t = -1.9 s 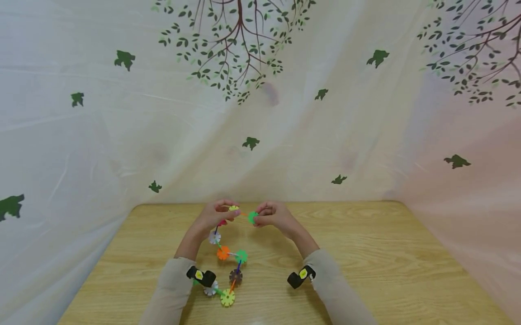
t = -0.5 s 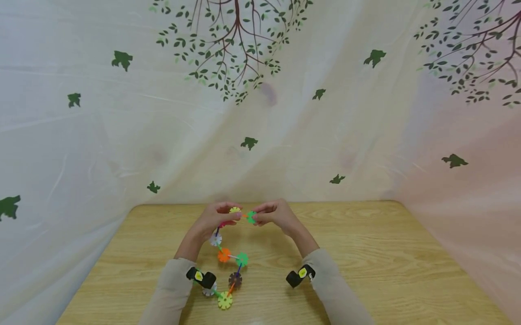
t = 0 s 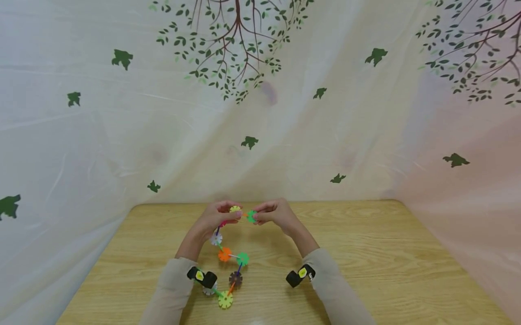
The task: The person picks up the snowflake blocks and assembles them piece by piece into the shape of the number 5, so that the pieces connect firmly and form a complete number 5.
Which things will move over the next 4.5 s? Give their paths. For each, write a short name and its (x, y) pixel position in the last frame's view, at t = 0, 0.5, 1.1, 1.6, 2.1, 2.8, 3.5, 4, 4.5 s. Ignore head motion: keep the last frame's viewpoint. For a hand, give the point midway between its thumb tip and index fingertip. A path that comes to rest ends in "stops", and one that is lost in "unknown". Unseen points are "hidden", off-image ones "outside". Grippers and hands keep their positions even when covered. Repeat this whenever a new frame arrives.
multicolored snowflake block chain: (225, 255) (225, 255) (223, 254) (222, 253) (226, 255) (227, 255) (232, 247) (237, 246) (242, 243)
green snowflake block: (252, 217) (252, 218) (250, 217) (250, 215) (252, 216) (253, 215) (258, 210) (263, 209) (272, 209)
left hand: (244, 210) (244, 210) (242, 210) (241, 209) (244, 211) (240, 206) (215, 241) (210, 260) (215, 253)
right hand: (253, 214) (254, 214) (252, 214) (252, 212) (254, 213) (255, 212) (261, 207) (266, 207) (274, 207)

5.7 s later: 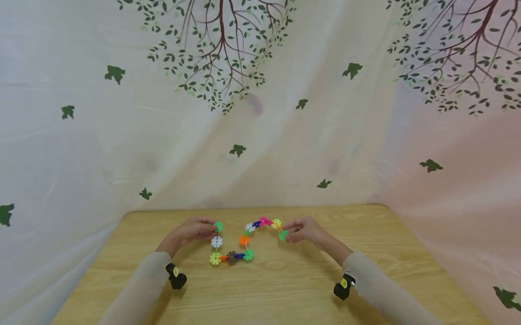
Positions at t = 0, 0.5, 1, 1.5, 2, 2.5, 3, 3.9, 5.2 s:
multicolored snowflake block chain: (244, 241) (247, 241) (247, 240) (248, 239) (248, 239) (248, 240) (248, 240) (250, 240) (255, 244)
green snowflake block: (283, 236) (286, 245) (285, 246) (285, 254) (285, 256) (284, 257) (284, 257) (283, 263) (261, 284)
left hand: (219, 227) (226, 224) (227, 224) (228, 223) (226, 222) (213, 238) (216, 246) (218, 243) (226, 229)
right hand: (285, 234) (288, 242) (288, 245) (288, 253) (290, 247) (280, 222) (276, 228) (280, 234) (281, 259)

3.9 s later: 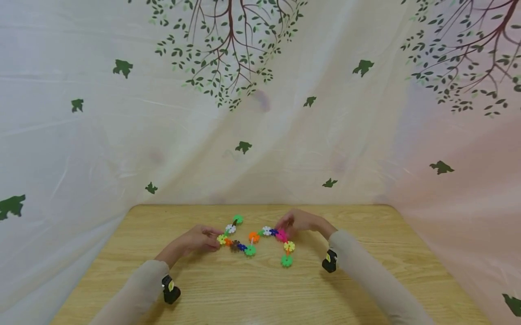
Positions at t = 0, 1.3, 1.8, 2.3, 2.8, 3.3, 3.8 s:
green snowflake block: (287, 261) (265, 281) (255, 282) (249, 282) (244, 280) (239, 280) (239, 281)
left hand: (223, 239) (231, 225) (231, 223) (232, 221) stops
right hand: (284, 232) (285, 258) (281, 262) (277, 264) (275, 267) (271, 267) (271, 268)

